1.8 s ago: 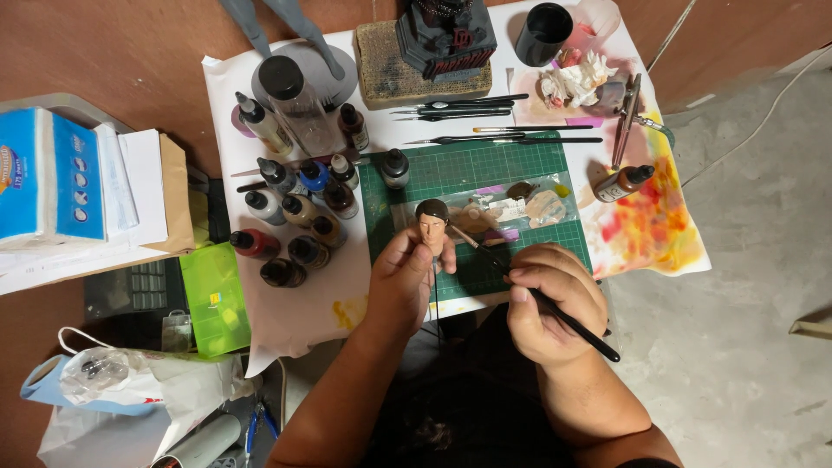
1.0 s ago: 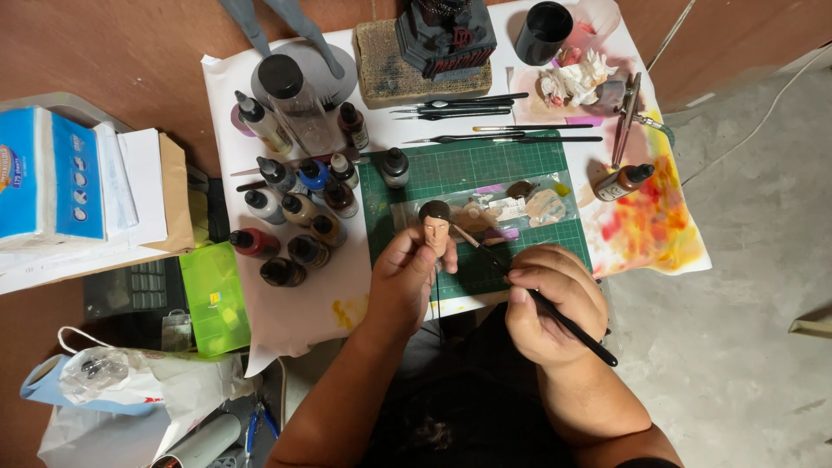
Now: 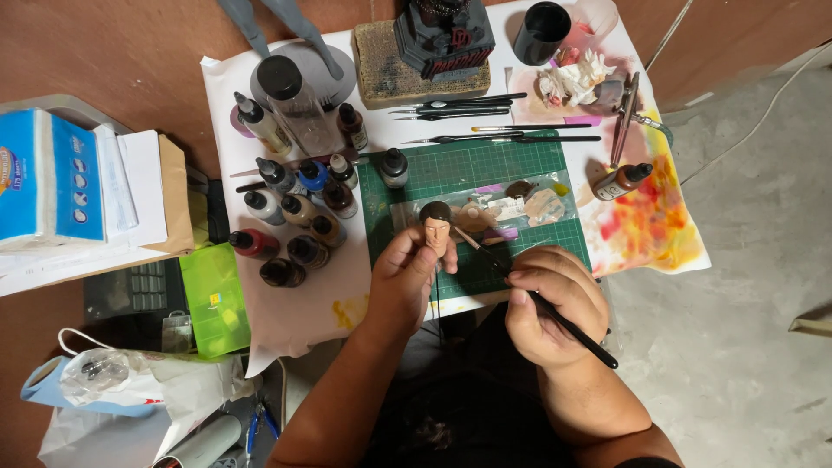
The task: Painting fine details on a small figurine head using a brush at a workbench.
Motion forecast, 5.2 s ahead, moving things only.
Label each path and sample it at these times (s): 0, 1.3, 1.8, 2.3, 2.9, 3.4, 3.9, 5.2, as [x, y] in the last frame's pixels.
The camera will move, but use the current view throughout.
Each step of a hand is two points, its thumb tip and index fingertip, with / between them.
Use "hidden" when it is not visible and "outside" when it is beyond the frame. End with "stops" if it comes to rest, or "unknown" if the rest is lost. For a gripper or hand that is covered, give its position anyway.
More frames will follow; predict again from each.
long black paintbrush: [537, 296] [541, 301] [541, 302] [541, 303] [544, 302] [545, 303] [572, 304] [606, 290]
right hand: [516, 284]/[510, 282] [519, 287]/[515, 283] [521, 289]/[517, 285] [519, 289]/[515, 285] [522, 287]/[516, 285] [525, 287]/[520, 284] [553, 292]/[550, 287] [586, 279]/[592, 274]

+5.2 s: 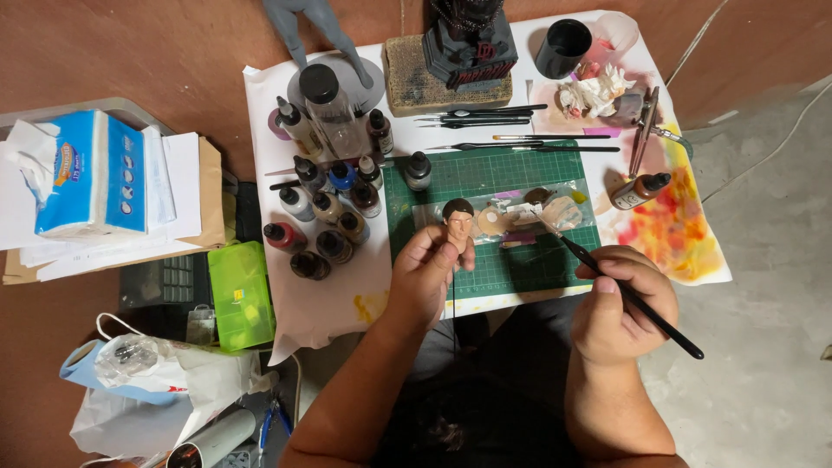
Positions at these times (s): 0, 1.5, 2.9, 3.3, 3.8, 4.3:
small figurine head on a thin rod: [458, 224] [471, 228] [476, 229] stops
long black paintbrush: [620, 287] [569, 323] [555, 304] stops
left hand: [455, 243]/[463, 243] [468, 252]/[467, 250] [475, 254]/[467, 245] stops
right hand: [601, 276]/[607, 273] [552, 318]/[548, 305] [536, 297]/[534, 284] stops

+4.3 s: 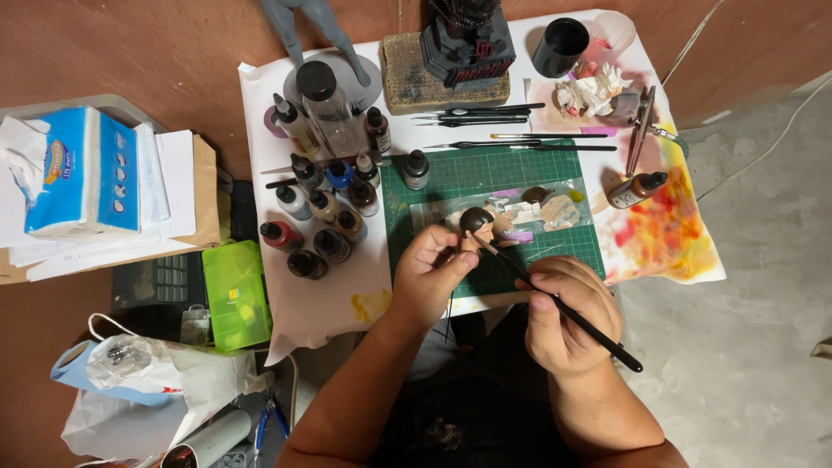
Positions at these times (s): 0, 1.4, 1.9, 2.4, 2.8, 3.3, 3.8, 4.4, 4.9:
small figurine head on a thin rod: [476, 229] [459, 217] [466, 220] [467, 220] [468, 221] [469, 222] [469, 223] stops
long black paintbrush: [555, 300] [606, 245] [559, 307] [531, 298] [532, 297] [532, 297] [533, 296] [540, 301] [610, 317]
left hand: [476, 256]/[463, 246] [451, 237]/[458, 239] [460, 241]/[462, 241] [463, 243]/[463, 241] [464, 245]/[462, 240] [465, 245]/[463, 241] [466, 246]/[463, 243] [464, 245]/[463, 244] [457, 243]/[462, 249]
right hand: [536, 290]/[533, 279] [608, 239]/[599, 233] [534, 293]/[531, 284] [514, 289]/[508, 278] [514, 287]/[509, 276] [513, 286]/[507, 275] [513, 283]/[510, 274] [521, 290]/[518, 280] [596, 309]/[592, 294]

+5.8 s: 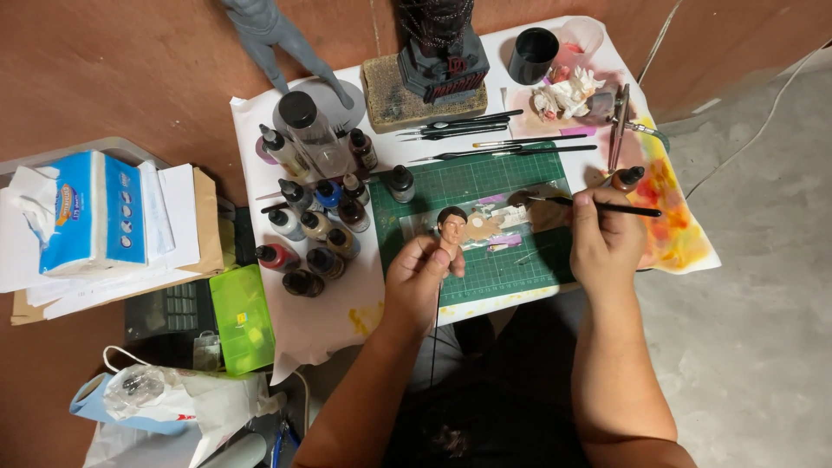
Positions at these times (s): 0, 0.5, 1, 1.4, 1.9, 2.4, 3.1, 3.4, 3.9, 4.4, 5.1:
small figurine head on a thin rod: [451, 227] [454, 228] [459, 233] [463, 235] stops
long black paintbrush: [594, 205] [576, 207] [629, 268] [544, 290] [537, 293] stops
left hand: [445, 248]/[451, 254] [447, 251]/[453, 257] [455, 258]/[452, 271] [460, 261]/[456, 261] [463, 262]/[459, 259] stops
right hand: [588, 193]/[581, 200] [571, 197]/[564, 204] [614, 261]/[604, 254] [521, 278]/[521, 275] [514, 277]/[514, 276] stops

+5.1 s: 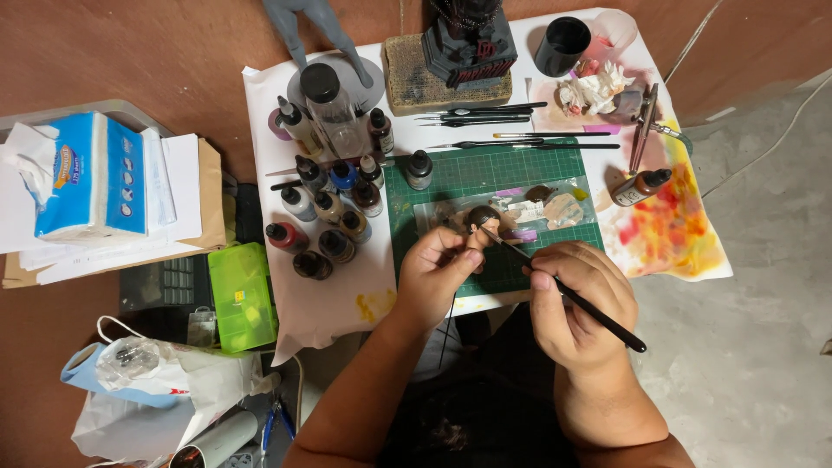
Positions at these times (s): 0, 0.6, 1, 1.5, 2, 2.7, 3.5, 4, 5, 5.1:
long black paintbrush: [560, 287] [605, 294] [652, 297] [621, 293] [567, 292] [560, 285] stops
right hand: [538, 266]/[534, 267] [585, 278]/[576, 275] [648, 289]/[634, 281] [601, 279]/[594, 274] [544, 274]/[540, 269] [540, 266]/[535, 265] stops

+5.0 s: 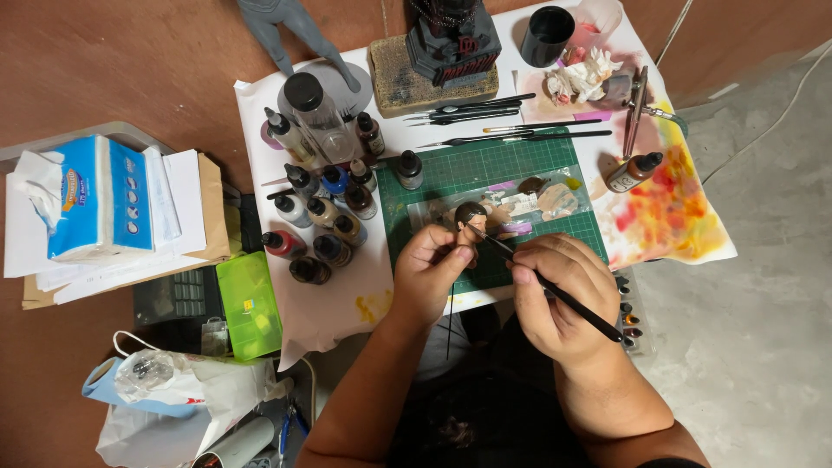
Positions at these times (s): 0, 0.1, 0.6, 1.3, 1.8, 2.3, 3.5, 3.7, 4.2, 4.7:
small figurine head on a thin rod: [471, 224] [470, 223] [461, 217] [460, 216] [461, 216] [458, 212] [447, 204] stops
long black paintbrush: [542, 281] [542, 281] [623, 297] [616, 292] [617, 284] [621, 232] [612, 229] stops
left hand: [469, 249]/[462, 243] [469, 249]/[462, 244] [458, 240]/[461, 247] [456, 236]/[462, 242] [457, 236]/[462, 243] [453, 234]/[463, 229] [445, 227]/[452, 224] stops
right hand: [519, 261]/[515, 260] [519, 262]/[516, 260] [607, 287]/[599, 278] [599, 280]/[593, 272] [602, 274]/[597, 265] [615, 227]/[608, 221] [602, 222]/[597, 215] stops

